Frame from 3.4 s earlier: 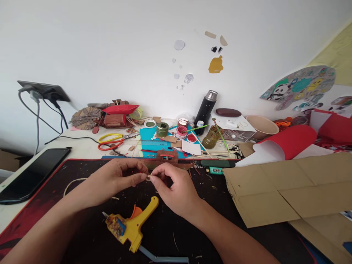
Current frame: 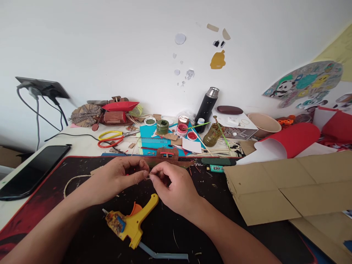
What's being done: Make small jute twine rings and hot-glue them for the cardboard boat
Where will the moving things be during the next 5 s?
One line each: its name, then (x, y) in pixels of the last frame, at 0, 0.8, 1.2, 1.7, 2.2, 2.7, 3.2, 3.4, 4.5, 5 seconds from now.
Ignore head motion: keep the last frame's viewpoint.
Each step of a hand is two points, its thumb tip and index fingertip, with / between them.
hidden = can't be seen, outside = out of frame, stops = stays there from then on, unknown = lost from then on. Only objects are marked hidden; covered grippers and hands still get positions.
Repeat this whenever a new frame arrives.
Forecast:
left hand: (151, 171)/(148, 179) (151, 171)/(148, 173) (149, 170)/(146, 175) (149, 169)/(145, 174) (151, 172)/(148, 176) (150, 169)/(147, 172) (152, 173)/(148, 175) (150, 172)/(147, 175) (171, 178)/(171, 181) (168, 178)/(169, 180)
right hand: (152, 176)/(151, 177) (155, 173)/(152, 172) (154, 171)/(151, 171) (153, 172)/(151, 171) (153, 174)/(151, 175) (155, 173)/(151, 174) (154, 174)/(151, 175) (158, 167)/(154, 169) (169, 154)/(166, 155) (169, 155)/(166, 156)

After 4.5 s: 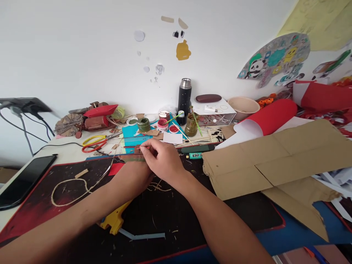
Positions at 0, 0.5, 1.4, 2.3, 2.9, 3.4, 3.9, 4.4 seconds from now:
yellow hot glue gun: (114, 219) (114, 219) (108, 221) (97, 225) stops
left hand: (151, 170)/(153, 173) (147, 171)/(151, 173) (115, 208)/(128, 200) (143, 177)/(151, 179) (145, 171)/(149, 170) (145, 174)/(148, 174) (144, 177)/(151, 180) (141, 169)/(144, 171)

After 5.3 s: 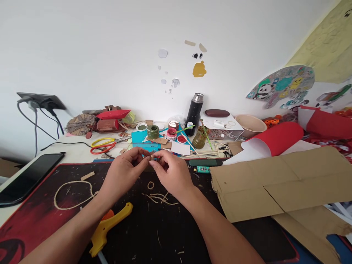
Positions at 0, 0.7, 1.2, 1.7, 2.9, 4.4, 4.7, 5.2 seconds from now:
left hand: (151, 156)/(149, 159) (148, 159)/(151, 157) (145, 160)/(150, 160) (146, 161)/(150, 161) (144, 162)/(147, 163) (147, 161)/(149, 160) (146, 162)/(148, 164) (147, 164)/(148, 166)

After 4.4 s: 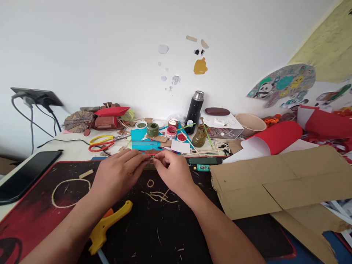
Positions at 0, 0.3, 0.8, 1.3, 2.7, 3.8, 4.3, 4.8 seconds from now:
small jute twine ring: (152, 158) (153, 158) (152, 161) (150, 163) (150, 162) hidden hidden (161, 183)
left hand: (147, 159)/(149, 158) (146, 160)/(148, 162) (147, 162)/(148, 164) (146, 164)/(148, 166) (143, 163)/(146, 164) (151, 177)/(159, 178) (149, 180)/(158, 182) (147, 181)/(147, 184)
right hand: (153, 160)/(152, 160) (152, 160)/(151, 160) (153, 162)/(150, 162) (152, 163)/(149, 164) (153, 161)/(151, 161) (155, 155)/(152, 155) (154, 155)/(151, 155) (156, 153)/(153, 154)

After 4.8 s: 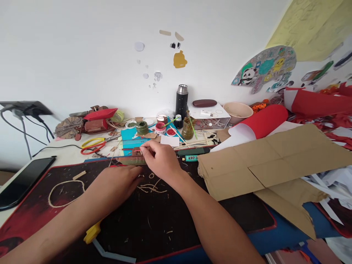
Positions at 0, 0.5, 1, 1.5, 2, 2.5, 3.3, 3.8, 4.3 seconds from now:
left hand: (137, 176)/(138, 179) (155, 179)/(156, 179) unknown
right hand: (142, 148)/(139, 150) (141, 149)/(138, 150) (142, 147)/(139, 149) (141, 148)/(138, 150) (137, 151)/(135, 153) (137, 151)/(135, 154) (136, 151)/(136, 153) (135, 152)/(133, 154) (135, 155)/(132, 157)

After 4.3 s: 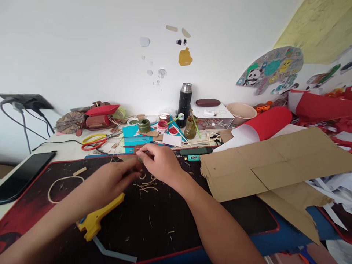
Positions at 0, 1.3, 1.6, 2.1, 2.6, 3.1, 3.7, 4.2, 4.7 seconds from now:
short piece of jute twine: hidden (137, 145) (138, 146) (139, 147) (136, 147) (138, 150) (134, 158) (134, 159) (134, 166)
left hand: (138, 172)/(142, 174) (137, 146)/(132, 142) (140, 147)/(133, 145) (139, 147)/(136, 148) (133, 146)/(131, 150) (137, 152)/(137, 156) (135, 155)/(134, 157) (128, 162)/(137, 158) (134, 170)/(140, 169)
right hand: (137, 153)/(135, 155) (142, 146)/(139, 150) (141, 146)/(141, 147) (140, 146)/(140, 148) (140, 145)/(143, 149) (137, 146)/(141, 151) (129, 154)/(138, 159) (121, 166)/(136, 167) (128, 154)/(139, 158)

